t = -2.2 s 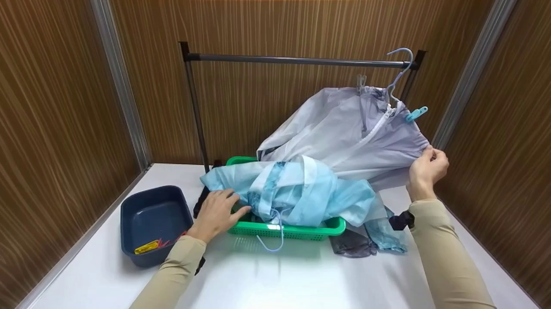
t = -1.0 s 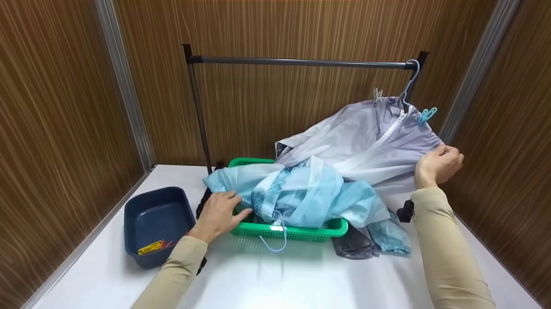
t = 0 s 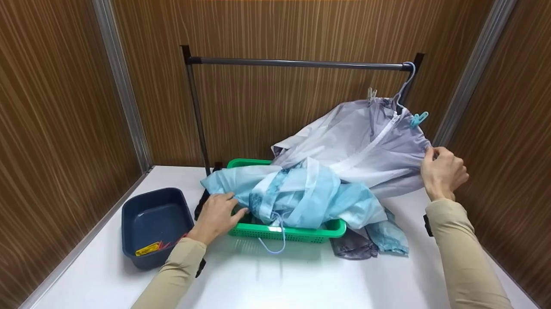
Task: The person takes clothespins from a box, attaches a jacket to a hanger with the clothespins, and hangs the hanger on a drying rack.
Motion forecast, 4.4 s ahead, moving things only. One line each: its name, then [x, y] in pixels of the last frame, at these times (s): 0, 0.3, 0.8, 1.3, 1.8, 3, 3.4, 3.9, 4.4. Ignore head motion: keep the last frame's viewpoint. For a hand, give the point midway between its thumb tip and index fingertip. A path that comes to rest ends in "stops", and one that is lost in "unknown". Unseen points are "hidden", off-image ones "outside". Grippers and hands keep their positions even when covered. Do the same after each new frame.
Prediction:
left hand: [247, 205] [245, 204] [246, 201] [246, 201] [247, 200] [251, 153] [251, 152] [249, 151] [262, 162]
right hand: [437, 146] [434, 147] [420, 153] [370, 176] [332, 199] [339, 144] [332, 157] [325, 158] [332, 164]

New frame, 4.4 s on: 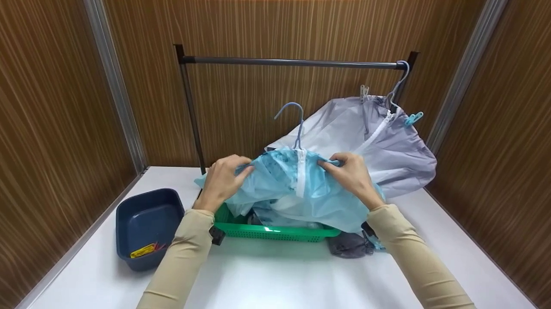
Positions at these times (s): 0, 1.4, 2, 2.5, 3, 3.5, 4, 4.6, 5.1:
left hand: [257, 162] [244, 159] [237, 159] [223, 154] [225, 156] [220, 158] [215, 158] [208, 169] [194, 192]
right hand: [328, 163] [347, 163] [353, 162] [357, 159] [360, 158] [363, 156] stops

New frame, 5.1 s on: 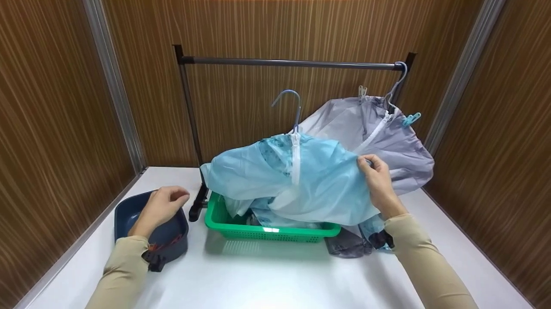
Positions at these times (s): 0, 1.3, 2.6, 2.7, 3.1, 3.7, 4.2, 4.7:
yellow clothespin: [142, 251] [142, 251] [138, 245] [141, 243] [163, 220] [190, 184] [206, 163] [230, 147]
left hand: [194, 193] [162, 237] [158, 232] [159, 228] [174, 211] [192, 183] [205, 162] [230, 149]

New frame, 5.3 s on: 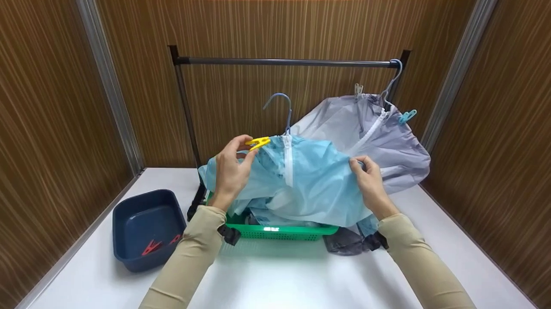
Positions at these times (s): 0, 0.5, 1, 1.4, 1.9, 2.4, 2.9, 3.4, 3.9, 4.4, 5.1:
yellow clothespin: [258, 143] [274, 138] [282, 139] [296, 139] [314, 140] [319, 148] [320, 146] [322, 145] [330, 145] stops
left hand: [261, 142] [277, 138] [287, 139] [300, 138] [315, 139] [318, 147] [324, 146] [320, 142] [287, 157] [243, 169] [211, 198]

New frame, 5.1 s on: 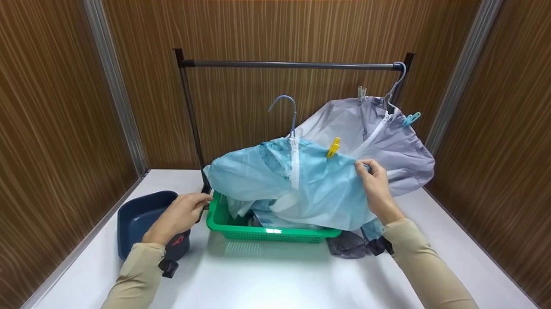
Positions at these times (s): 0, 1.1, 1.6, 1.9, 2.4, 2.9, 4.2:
red clothespin: [155, 249] [155, 249] [154, 250] [157, 244] [162, 234] [167, 225] [164, 195]
left hand: [215, 199] [175, 224] [166, 238] unknown

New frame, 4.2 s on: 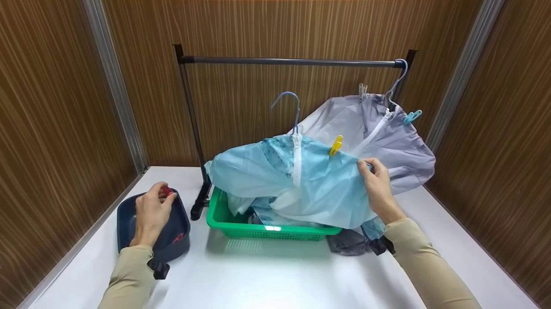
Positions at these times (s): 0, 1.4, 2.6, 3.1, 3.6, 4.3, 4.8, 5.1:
light blue jacket on a hanger: [296, 179] [296, 180] [296, 180] [294, 181] [294, 181] [300, 175] [307, 172] [311, 170]
yellow clothespin: [336, 146] [336, 146] [336, 146] [334, 147] [334, 148] [344, 141] [352, 138] [359, 135]
red clothespin: [166, 191] [208, 167] [245, 146] [251, 148] [251, 145] [265, 131] [275, 122] [284, 117]
left hand: [178, 187] [212, 165] [247, 142] [254, 144] [257, 140] [242, 163] [239, 193] [235, 213]
right hand: [363, 161] [363, 160] [363, 160] [363, 161] [362, 161] [370, 158] [377, 157] [382, 156]

